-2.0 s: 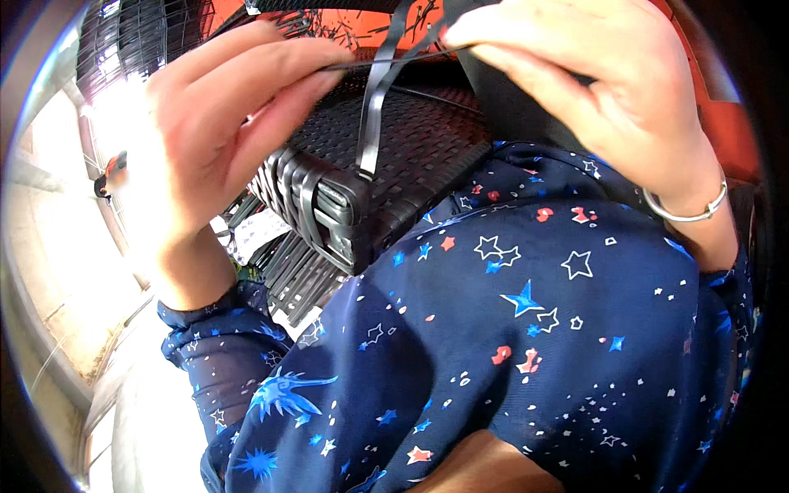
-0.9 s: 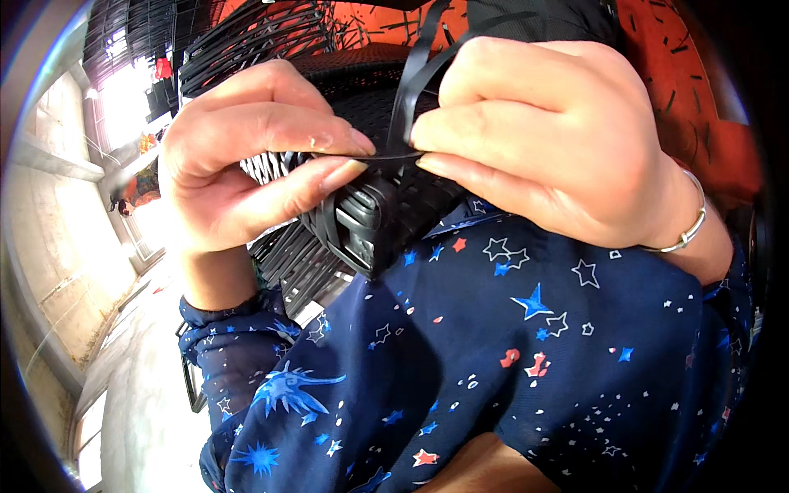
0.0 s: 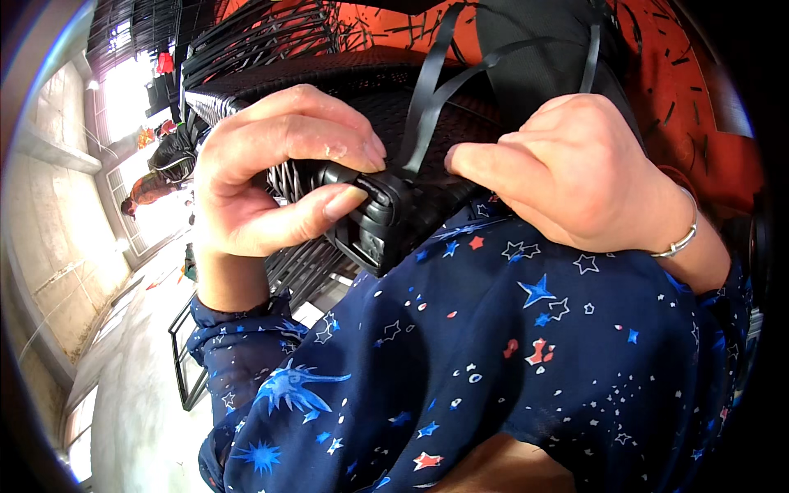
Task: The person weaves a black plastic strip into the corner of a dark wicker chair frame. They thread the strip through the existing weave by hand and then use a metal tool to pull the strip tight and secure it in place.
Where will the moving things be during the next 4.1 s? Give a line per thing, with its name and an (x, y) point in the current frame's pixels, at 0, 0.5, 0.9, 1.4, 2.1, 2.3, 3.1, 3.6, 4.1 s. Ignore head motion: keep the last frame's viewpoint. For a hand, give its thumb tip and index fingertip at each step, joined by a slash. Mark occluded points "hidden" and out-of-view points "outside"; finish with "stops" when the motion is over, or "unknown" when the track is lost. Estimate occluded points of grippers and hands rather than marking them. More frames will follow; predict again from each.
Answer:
dark wicker chair frame: (376, 129) (368, 127) (365, 116) (350, 144) (372, 134) stops
black plastic strip: (475, 71) (475, 71) (439, 145) (432, 157) (476, 79) (468, 83) (518, 79) (475, 67) (475, 67)
left hand: (357, 213)/(360, 159) (350, 206)/(352, 162) (353, 211)/(360, 150) (347, 216)/(356, 125) (372, 163)/(374, 142) (369, 166)/(378, 147) (350, 192)/(388, 117) (312, 124)/(337, 81) (286, 120)/(316, 69)
right hand: (510, 181)/(475, 158) (511, 223)/(488, 148) (468, 171)/(460, 133) (446, 148)/(438, 136) (478, 98)/(513, 106) (465, 101)/(485, 140) (615, 40)/(575, 37) (595, 95)/(585, 124) (584, 105)/(568, 105)

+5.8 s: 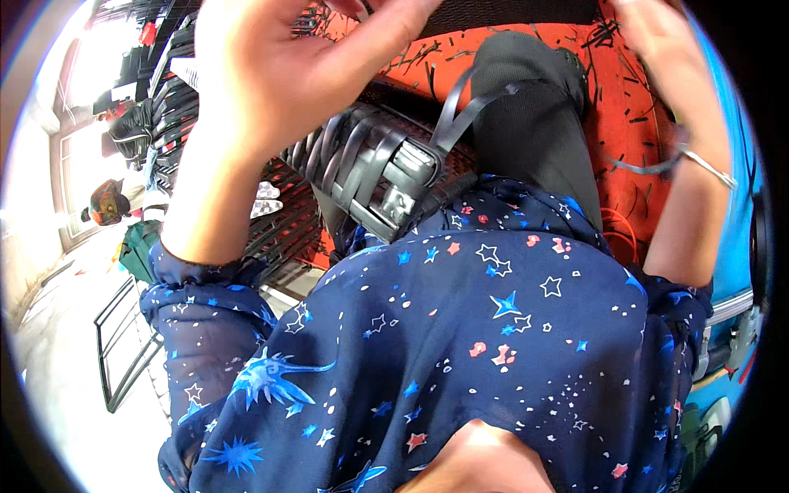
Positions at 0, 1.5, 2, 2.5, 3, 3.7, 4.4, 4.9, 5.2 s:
dark wicker chair frame: (364, 142) (364, 142) (364, 142) (364, 142) (364, 142) (364, 142) (352, 141) stops
black plastic strip: hidden (440, 7) (421, 25) (450, 60) (421, 90) (411, 167) (416, 218) (412, 225) (403, 223)
left hand: outside (375, 15)/(374, 5) (327, 30)/(336, 14) (365, 56)/(392, 40) (383, 86)/(403, 66) (379, 150)/(387, 126) (359, 288)/(341, 215) (354, 299)/(338, 219) (367, 272)/(350, 202)
right hand: (592, 14)/outside (537, 18)/outside (502, 48)/(505, 43) (468, 81)/(481, 56) (456, 104)/(452, 80) (441, 178)/(436, 167) (449, 198)/(411, 158) (455, 213)/(420, 171) (443, 220)/(418, 184)

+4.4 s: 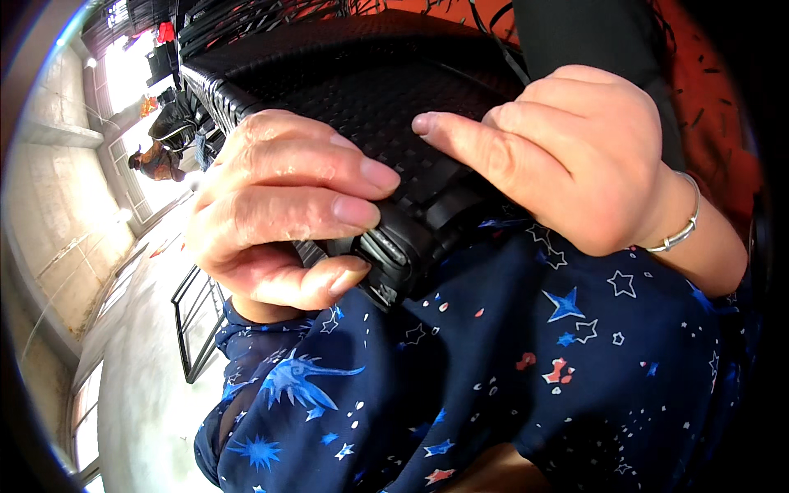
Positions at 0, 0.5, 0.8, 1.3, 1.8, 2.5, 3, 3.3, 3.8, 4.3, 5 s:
dark wicker chair frame: (370, 111) (368, 120) (375, 116) (402, 100) (389, 88) (382, 90) (379, 97) (390, 92) (378, 93) (388, 92) (418, 88)
black plastic strip: (450, 206) (446, 213) (436, 210) (429, 158) (390, 139) (361, 173) (346, 171) (384, 140) (413, 150) (420, 152) (435, 147)
left hand: (377, 303)/(348, 213) (372, 314)/(348, 217) (388, 281)/(361, 194) (342, 216)/(342, 151) (307, 197)/(340, 151) (348, 196)/(355, 174) (258, 192)/(235, 111) (335, 145)/(342, 103) (347, 164)/(345, 136) (358, 181)/(367, 147) (373, 200)/(382, 141)
right hand: (497, 170)/(436, 124) (508, 187)/(454, 139) (494, 197)/(453, 156) (501, 155)/(463, 124) (501, 150)/(452, 118) (512, 144)/(459, 112) (509, 151)/(455, 112) (509, 151)/(459, 111) (510, 153)/(462, 113) (512, 154)/(459, 119) (512, 153)/(456, 118)

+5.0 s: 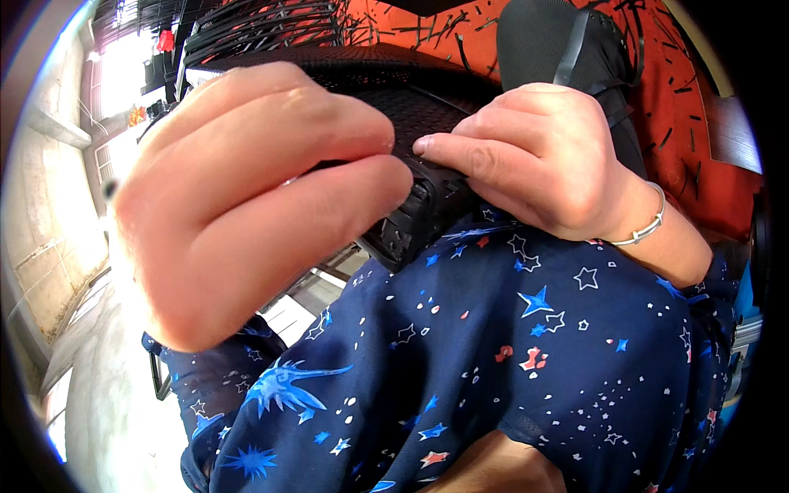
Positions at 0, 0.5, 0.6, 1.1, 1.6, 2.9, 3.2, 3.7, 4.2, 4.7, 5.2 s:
dark wicker chair frame: (401, 117) (401, 94) (384, 116) (388, 105) (373, 124) (416, 154) (394, 165) (401, 88) (408, 144) (413, 150) (407, 122)
black plastic strip: (417, 168) (414, 163) (369, 170) (381, 158) (404, 175) (460, 146) (491, 114) (502, 58) (405, 35) (278, 48) (395, 53)
left hand: (369, 210)/(380, 160) (353, 186)/(377, 146) (337, 190)/(354, 150) (339, 182)/(362, 116) (332, 191)/(352, 146) (399, 125)/(425, 132) (426, 185)/(432, 135) (454, 214)/(436, 137) (480, 156)/(492, 143) (370, 109)/(414, 124) (453, 154)/(466, 132)
right hand: (481, 173)/(433, 143) (476, 170)/(435, 142) (474, 172)/(433, 145) (488, 162)/(444, 139) (453, 178)/(439, 171) (506, 104)/(500, 134) (520, 47)/(524, 102) outside/(511, 21) unknown

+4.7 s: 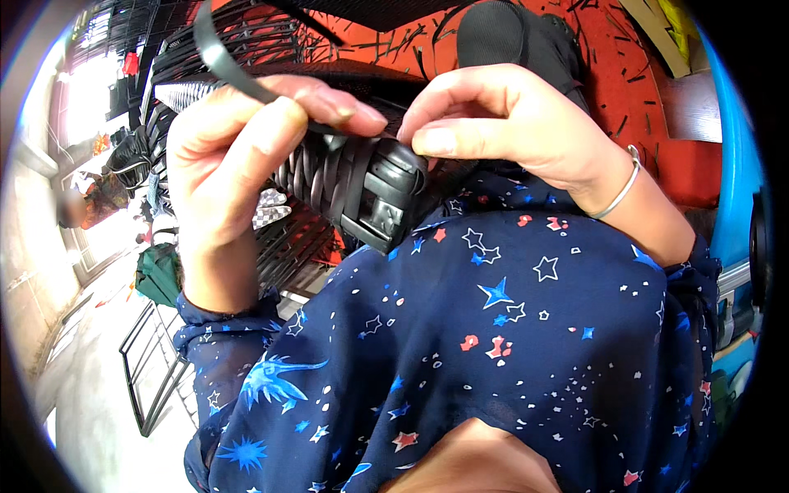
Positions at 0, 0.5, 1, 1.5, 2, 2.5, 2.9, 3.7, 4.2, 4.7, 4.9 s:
dark wicker chair frame: (333, 154) (344, 130) (341, 115) (346, 132) (346, 130) (326, 139) stops
black plastic strip: (234, 71) (346, 65) (203, 97) (225, 175) (218, 103) (203, 246) (165, 241) (283, 169) (283, 169) (283, 169) (299, 186)
black plastic strip: hidden hidden (446, 105) (421, 94) (482, 79) (492, 98) (497, 100) (511, 90) (508, 142) (532, 198) (536, 111)
left hand: (290, 124)/(335, 132) (384, 154)/(397, 133) (323, 172)/(345, 153) (309, 180)/(339, 157) (320, 183)/(333, 169) (71, 314)/(99, 331) (27, 333)/(29, 337) (152, 139)/(151, 129) (187, 126)/(216, 102) (153, 223)/(157, 164) (276, 188)/(293, 103)
right hand: (421, 145)/(402, 144) (459, 167)/(441, 144) (431, 167)/(424, 169) (465, 30)/(425, 60) (619, 2)/outside (614, 9)/(570, 10) (644, 34)/(633, 30) (632, 40)/(567, 19) (527, 145)/(447, 128) (478, 209)/(477, 202) (440, 151)/(409, 158)

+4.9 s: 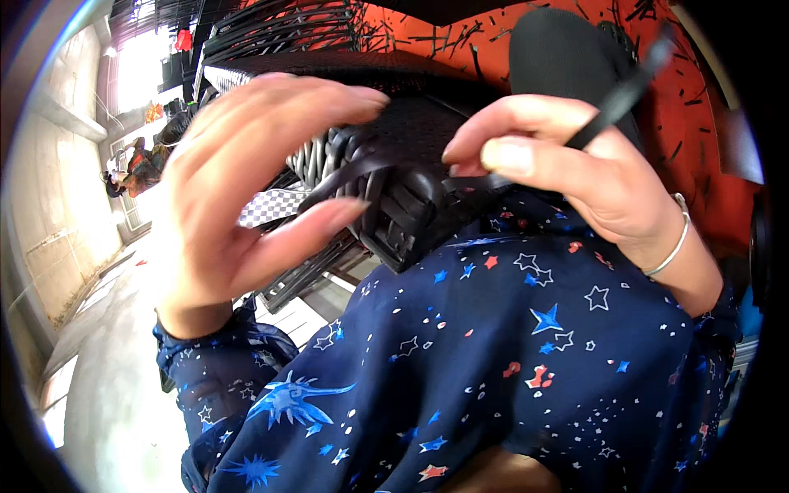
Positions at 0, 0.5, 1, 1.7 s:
dark wicker chair frame: (394, 133) (392, 168) (388, 176) (385, 78)
black plastic strip: (351, 173) (394, 125) (454, 88) (404, 81)
black plastic strip: (592, 129) (560, 104) (557, 90) (606, 35)
left hand: (332, 183)/(352, 101) (420, 157)/(431, 132) (446, 129)/(445, 127) (391, 142)/(412, 120)
right hand: (496, 161)/(464, 161) (470, 159)/(443, 181) (462, 156)/(441, 184) (456, 101)/(449, 91)

